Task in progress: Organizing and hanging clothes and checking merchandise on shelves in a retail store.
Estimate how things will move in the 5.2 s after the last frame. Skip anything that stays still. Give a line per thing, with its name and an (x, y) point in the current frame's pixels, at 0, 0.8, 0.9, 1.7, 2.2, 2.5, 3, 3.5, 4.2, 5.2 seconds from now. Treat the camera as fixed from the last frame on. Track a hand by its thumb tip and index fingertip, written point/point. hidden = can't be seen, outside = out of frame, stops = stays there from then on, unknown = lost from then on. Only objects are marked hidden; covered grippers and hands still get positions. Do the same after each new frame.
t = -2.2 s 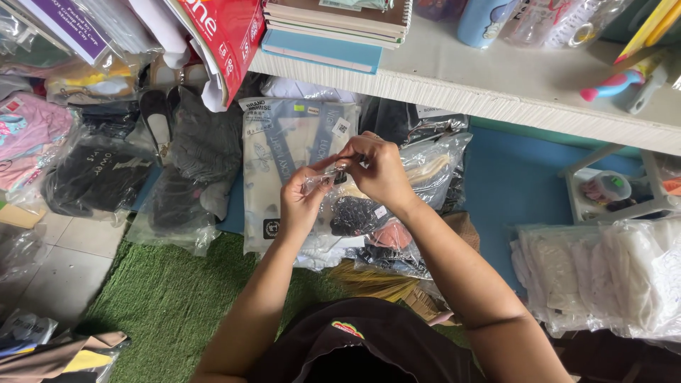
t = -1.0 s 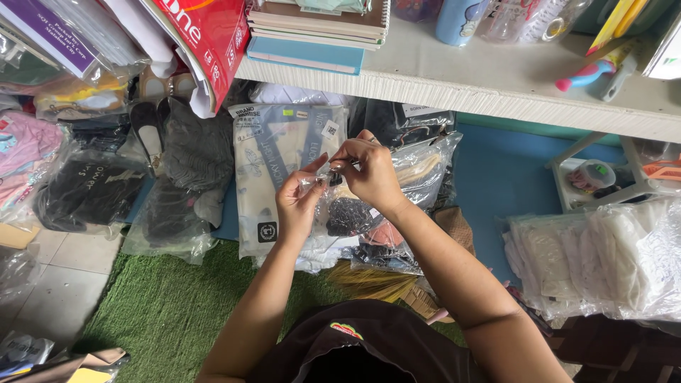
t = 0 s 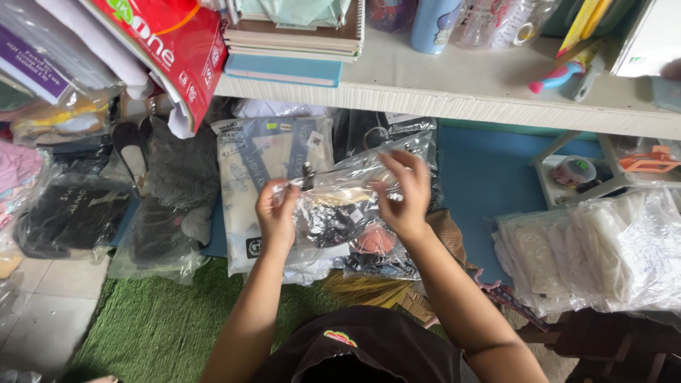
black bra in clear plastic bag: (351, 202) (356, 187) (360, 187) (373, 185) (372, 205) (376, 212) (377, 209) (380, 198) (382, 200) (387, 194)
metal clip hanger: (349, 160) (325, 152) (327, 154) (334, 151) (331, 174) (325, 178) (329, 175) (330, 170) (340, 168) (346, 169)
left hand: (300, 188)/(296, 186) (278, 168)/(275, 168) (290, 162)/(264, 149) (388, 138)/(387, 129) (381, 148)/(379, 130) (375, 150)/(371, 139) (379, 144)/(377, 134) (385, 136)/(384, 131) (390, 128)/(388, 125) (395, 125)/(393, 121)
right hand: (362, 187)/(370, 156) (388, 130)/(393, 114) (388, 133)/(394, 118) (397, 132)/(400, 125) (402, 156)/(401, 153) (407, 163)/(406, 161) (408, 155)/(409, 151) (411, 153)/(412, 131) (406, 152)/(411, 128) (408, 147)/(418, 131)

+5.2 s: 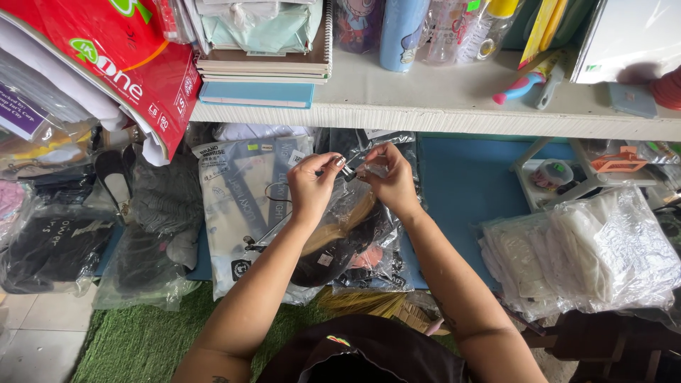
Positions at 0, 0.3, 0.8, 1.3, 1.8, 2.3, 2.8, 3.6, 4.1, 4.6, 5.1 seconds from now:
black bra in clear plastic bag: (338, 229) (337, 232) (335, 231) (332, 239) (334, 246) (334, 236) (327, 225) (214, 280) outside outside outside
metal clip hanger: (293, 207) (292, 211) (288, 209) (283, 214) (285, 220) (284, 221) (289, 208) (173, 238) outside outside outside
left hand: (340, 159)/(338, 154) (336, 162)/(333, 155) (334, 161)/(331, 155) (331, 167)/(330, 160) (329, 171)/(328, 166) (332, 168)/(330, 163) (312, 182)/(298, 159) (131, 252)/(118, 279) outside outside outside
right hand: (360, 176)/(367, 161) (357, 174)/(370, 154) (354, 175)/(361, 163) (362, 177)/(369, 162) (357, 188)/(357, 183) (346, 175)/(345, 169) (341, 165)/(344, 160) (262, 204)/(259, 193) unknown

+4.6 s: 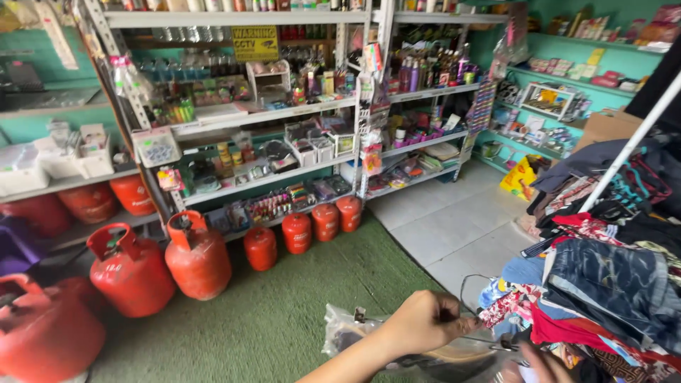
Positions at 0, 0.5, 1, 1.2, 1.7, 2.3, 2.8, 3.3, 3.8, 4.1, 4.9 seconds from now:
black bra in clear plastic bag: (436, 356) outside outside (418, 374) (416, 352) (359, 302) (290, 232) (264, 192) (243, 156) (231, 160) (220, 166)
metal clip hanger: (463, 335) (457, 342) (450, 348) (438, 347) (420, 332) (369, 283) (297, 226) (269, 180) (246, 148) (236, 150) (227, 157)
small pink and yellow packets: (170, 179) (170, 179) (170, 179) (170, 179) (170, 179) (170, 179) (170, 179) (170, 179) (170, 179) (170, 179) (158, 187)
left hand: (475, 326)/(450, 330) (461, 328)/(451, 328) (458, 352)/(453, 340) (427, 343)/(422, 319) (400, 334)/(394, 315) (339, 297)/(327, 287) (269, 235)/(262, 229) (246, 184)/(241, 182) (220, 163)/(211, 153) (173, 176)/(171, 176) (162, 183)/(141, 188)
right hand: (506, 366)/(518, 350) (425, 359)/(427, 332) (446, 358)/(443, 350) (438, 350)/(441, 347) (434, 332)/(435, 331) (375, 286)/(374, 283) (302, 231)/(303, 229) (275, 184)/(271, 178) (248, 149)/(246, 145) (236, 151)/(235, 148) (228, 157)/(228, 155)

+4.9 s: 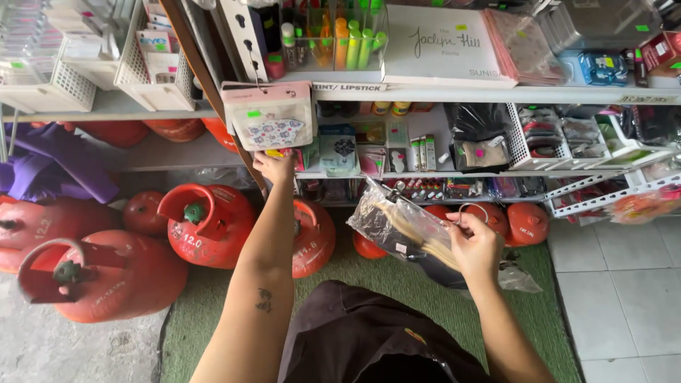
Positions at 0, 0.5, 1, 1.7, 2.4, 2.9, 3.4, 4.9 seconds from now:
black bra in clear plastic bag: (420, 236) (424, 233) (424, 231) (421, 235) (418, 233) (420, 234) (403, 231) (338, 181)
metal clip hanger: (445, 220) (452, 216) (453, 214) (452, 219) (448, 216) (445, 220) (425, 218) (344, 156)
small pink and yellow packets: (281, 155) (288, 166) (299, 169) (286, 166) (290, 165) hidden hidden (304, 142)
pink-topped face mask packs: (270, 117) (270, 117) (270, 117) (270, 117) (270, 117) (268, 131) (264, 128) (293, 102)
left hand: (289, 152)/(254, 150) (288, 162)/(278, 166) (281, 162)/(277, 159) (281, 164)/(276, 161) (308, 163)/(308, 155) (281, 165)/(285, 149) (248, 144)/(268, 125) (352, 154)/(348, 155)
right hand: (447, 223)/(450, 216) (453, 216)/(457, 211) (453, 216)/(456, 209) (466, 219)/(454, 209) (464, 216)/(451, 208) (463, 220)/(450, 210) (441, 216)/(429, 209) (357, 159)/(350, 154)

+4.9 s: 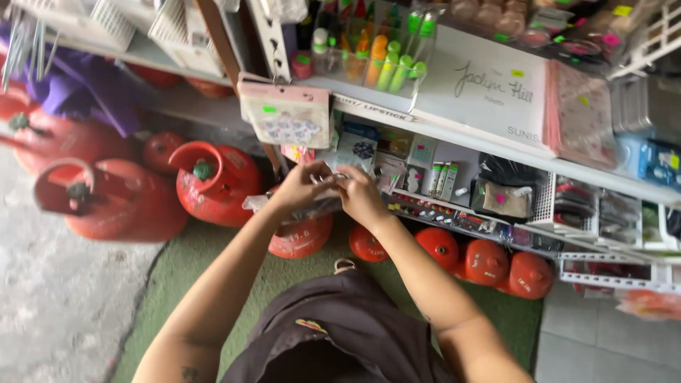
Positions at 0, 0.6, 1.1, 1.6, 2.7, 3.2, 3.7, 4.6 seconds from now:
black bra in clear plastic bag: (311, 207) (304, 210) (302, 203) (300, 202) (289, 213) (291, 202) (295, 244) outside
metal clip hanger: (325, 183) (304, 183) (295, 181) (285, 195) (273, 195) (273, 192) (278, 237) outside
small pink and yellow packets: (298, 154) (298, 154) (289, 145) (298, 142) (311, 140) (305, 144) (300, 151) hidden
pink-topped face mask packs: (285, 115) (281, 107) (259, 112) (266, 110) (262, 103) (260, 105) (295, 103) hidden
left hand: (332, 183)/(330, 182) (315, 173)/(309, 160) (302, 167)/(281, 149) (295, 186)/(276, 165) (288, 189)/(268, 149) (285, 189)/(265, 150) (294, 238)/(289, 230) outside
right hand: (336, 190)/(330, 183) (312, 137)/(318, 121) (303, 132)/(301, 117) (287, 123)/(299, 121) (294, 116)/(298, 114) (293, 127)/(293, 123) (331, 179)/(330, 171) outside

